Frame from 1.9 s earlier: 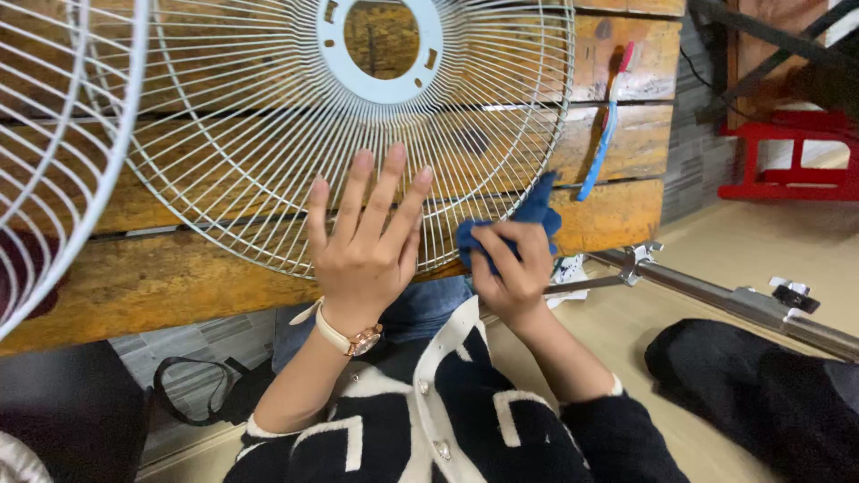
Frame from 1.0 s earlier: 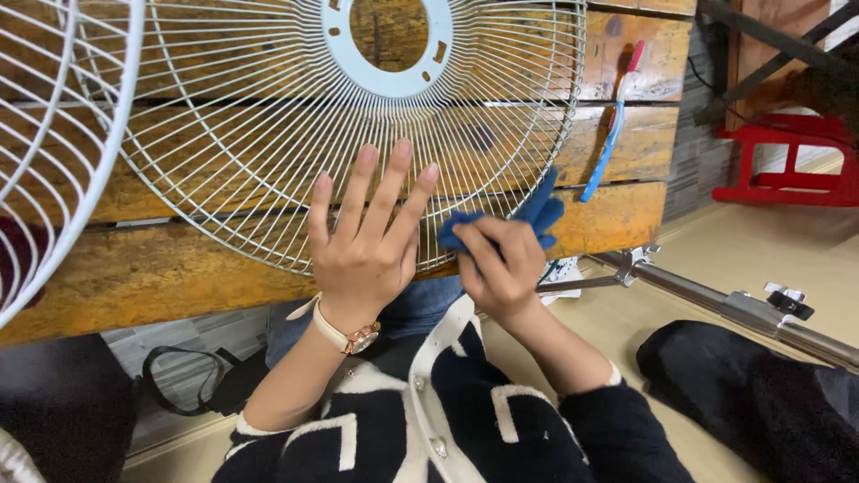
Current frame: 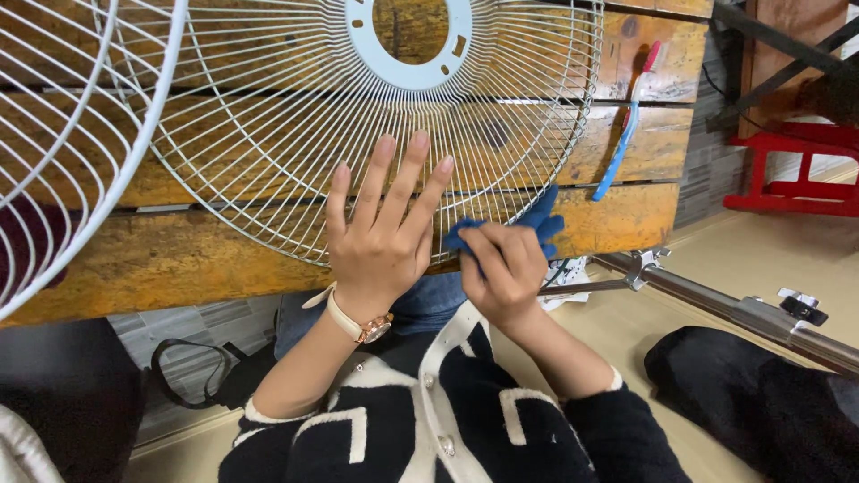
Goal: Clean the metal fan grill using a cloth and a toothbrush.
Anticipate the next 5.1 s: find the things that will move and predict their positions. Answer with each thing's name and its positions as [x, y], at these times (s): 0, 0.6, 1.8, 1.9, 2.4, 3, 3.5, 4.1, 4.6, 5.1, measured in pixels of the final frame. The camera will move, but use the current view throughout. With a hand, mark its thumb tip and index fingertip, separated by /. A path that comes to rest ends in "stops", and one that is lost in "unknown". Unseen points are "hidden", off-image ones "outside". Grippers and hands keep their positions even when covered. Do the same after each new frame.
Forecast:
blue cleaning cloth: [517, 229] [509, 229] [495, 208] [484, 204] [501, 229] [494, 238] [489, 242] [486, 241] [481, 242] [478, 233]
left hand: [430, 197]/[448, 152] [432, 195]/[447, 150] [393, 191]/[387, 152] [405, 195]/[384, 145] [391, 191]/[381, 147] [390, 190]/[383, 145] [389, 190]/[383, 150] [384, 191]/[378, 149] [373, 194]/[378, 149] [375, 193]/[378, 148]
right hand: [469, 245]/[463, 231] [459, 250]/[454, 233] [496, 182]/[504, 166] [451, 205]/[478, 166] [462, 244]/[461, 234] [440, 254]/[439, 251] [435, 258]/[433, 251] [430, 263]/[429, 252] [421, 254]/[419, 248] [399, 231]/[401, 234]

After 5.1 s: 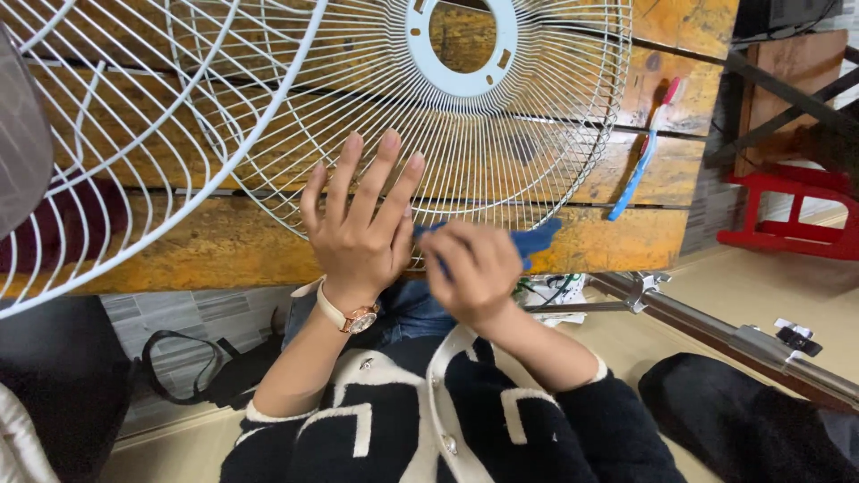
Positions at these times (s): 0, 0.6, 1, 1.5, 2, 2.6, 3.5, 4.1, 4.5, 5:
round wire fan grill with pale blue center ring: [463, 38] [453, 41] [458, 38] [467, 57] [470, 64] [469, 64] [469, 57] [471, 65] [474, 67] [474, 79]
blue cleaning cloth: [506, 243] [562, 245] [567, 245] [598, 225] [568, 238] [567, 240] [555, 241] [546, 244] [534, 265] [526, 269]
left hand: [411, 197]/[421, 154] [398, 210]/[392, 164] [281, 143]/[240, 91] [346, 219]/[294, 179] [465, 226]/[461, 178] [459, 225]/[463, 179] [456, 221]/[463, 174] [446, 226]/[468, 178] [448, 228]/[468, 180] [428, 224]/[462, 189]
right hand: [429, 235]/[432, 238] [553, 222]/[568, 214] [552, 222]/[576, 195] [605, 200]/[626, 189] [517, 253]/[523, 234] [507, 253]/[497, 246] [491, 249]/[485, 234] [482, 235]/[470, 231] [473, 275]/[464, 270] [457, 287]/[452, 280]

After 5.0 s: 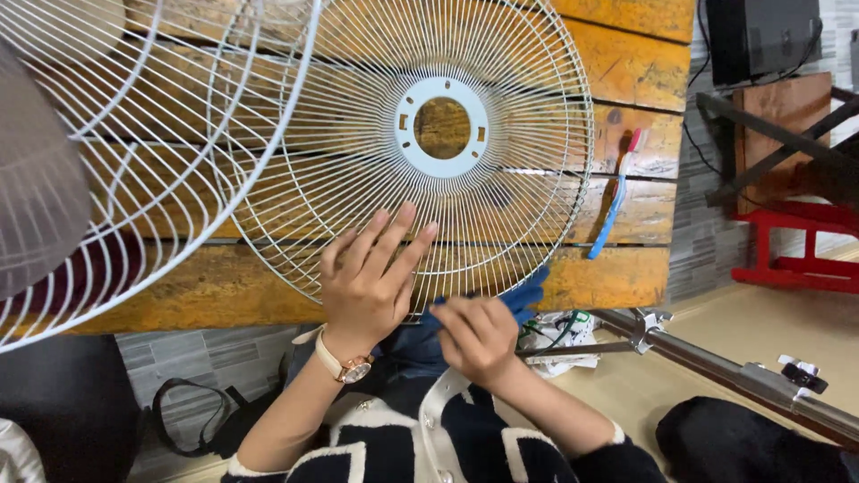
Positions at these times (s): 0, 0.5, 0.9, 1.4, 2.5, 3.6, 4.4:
round wire fan grill with pale blue center ring: [442, 127] [439, 119] [444, 107] [435, 77] [438, 103] stops
blue cleaning cloth: [507, 297] [498, 298] [495, 290] [514, 281] [516, 277] [514, 279] [513, 270]
left hand: [410, 258]/[438, 225] [407, 255]/[432, 224] [337, 229]/[327, 198] [341, 220]/[319, 206] [428, 247]/[429, 210] stops
right hand: [442, 317]/[437, 311] [435, 317]/[428, 319] [435, 299]/[432, 293] [488, 270]/[504, 253] [459, 293]/[460, 280] [454, 292]/[456, 286] [454, 273]/[456, 265]

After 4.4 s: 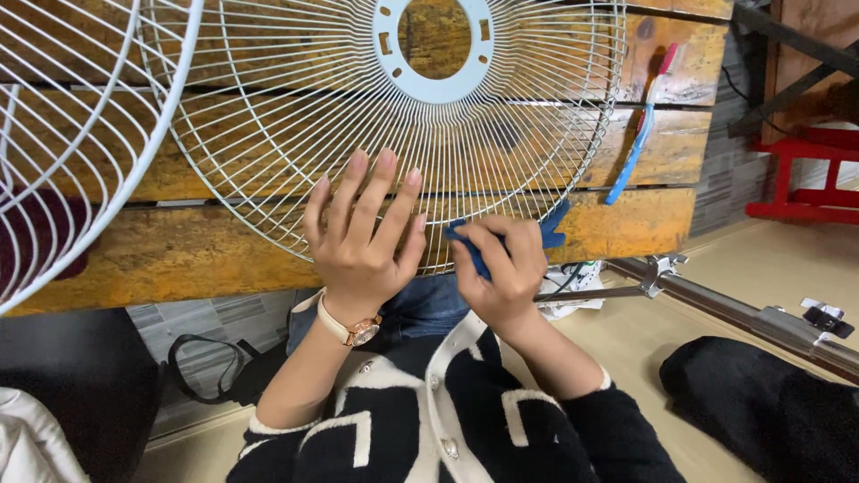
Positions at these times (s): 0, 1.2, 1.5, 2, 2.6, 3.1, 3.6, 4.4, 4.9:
blue cleaning cloth: [521, 233] [545, 267] [523, 306] [587, 283] [565, 227] [550, 223] [551, 220] [559, 211] [559, 208]
left hand: [424, 213]/[423, 171] [489, 331]/[494, 313] [504, 355]/[480, 298] [485, 333]/[472, 341] [430, 224]/[428, 215] [422, 215]/[427, 194] [416, 216]/[427, 197] stops
right hand: [455, 237]/[458, 228] [599, 253]/[615, 265] [574, 352]/[585, 343] [741, 308]/[747, 298] [467, 250]/[468, 245] [453, 238]/[460, 236] [453, 223]/[459, 235] [460, 236]/[463, 240] [458, 226]/[463, 225]

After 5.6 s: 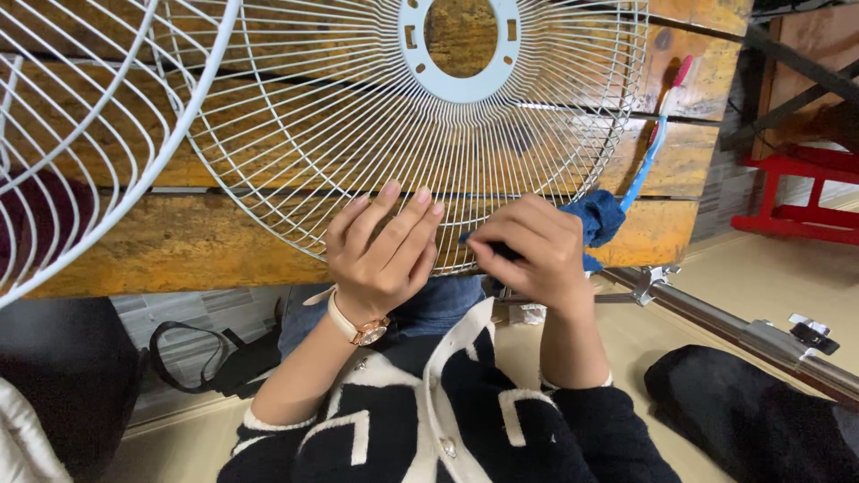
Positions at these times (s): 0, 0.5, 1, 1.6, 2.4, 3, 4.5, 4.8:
blue cleaning cloth: [578, 225] [573, 231] [571, 233] [555, 238] [583, 205] [592, 214] [552, 240] [554, 226]
left hand: [429, 223]/[444, 204] [429, 223]/[444, 203] [428, 224]/[444, 207] [402, 229]/[408, 211] [406, 242]/[364, 199] [452, 227]/[454, 196] [434, 225]/[451, 200] [436, 220]/[449, 193]
right hand: [470, 238]/[475, 238] [469, 250]/[473, 250] [461, 260]/[471, 263] [564, 250]/[566, 246] [494, 229]/[492, 176] [567, 212]/[569, 205] [450, 324]/[471, 268] [450, 292]/[471, 219]

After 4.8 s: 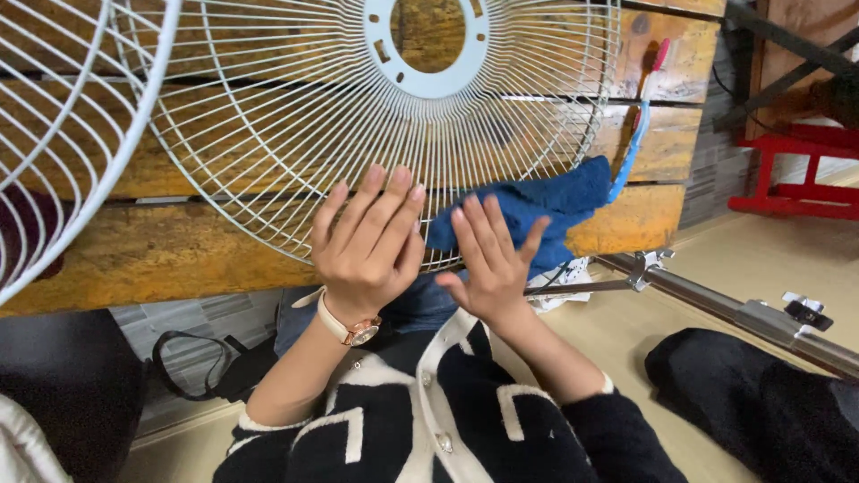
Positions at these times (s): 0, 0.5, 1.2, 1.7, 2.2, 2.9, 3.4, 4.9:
round wire fan grill with pale blue center ring: [427, 36] [426, 40] [424, 34] [424, 30] [421, 29] [425, 19] [393, 22] [393, 28]
blue cleaning cloth: [534, 215] [536, 231] [525, 225] [524, 212] [524, 227] [542, 208] [568, 187] [546, 210]
left hand: [414, 214]/[425, 187] [411, 220]/[424, 195] [407, 236]/[425, 193] [404, 235]/[422, 192] [404, 236]/[421, 195] [257, 156]/[224, 135] [314, 221]/[263, 206] [430, 208]/[432, 151]
right hand: [436, 286]/[453, 213] [430, 323]/[449, 268] [424, 304]/[440, 242] [428, 271]/[441, 213] [430, 310]/[438, 257] [446, 265]/[476, 217] [473, 235]/[501, 175] [455, 282]/[467, 240]

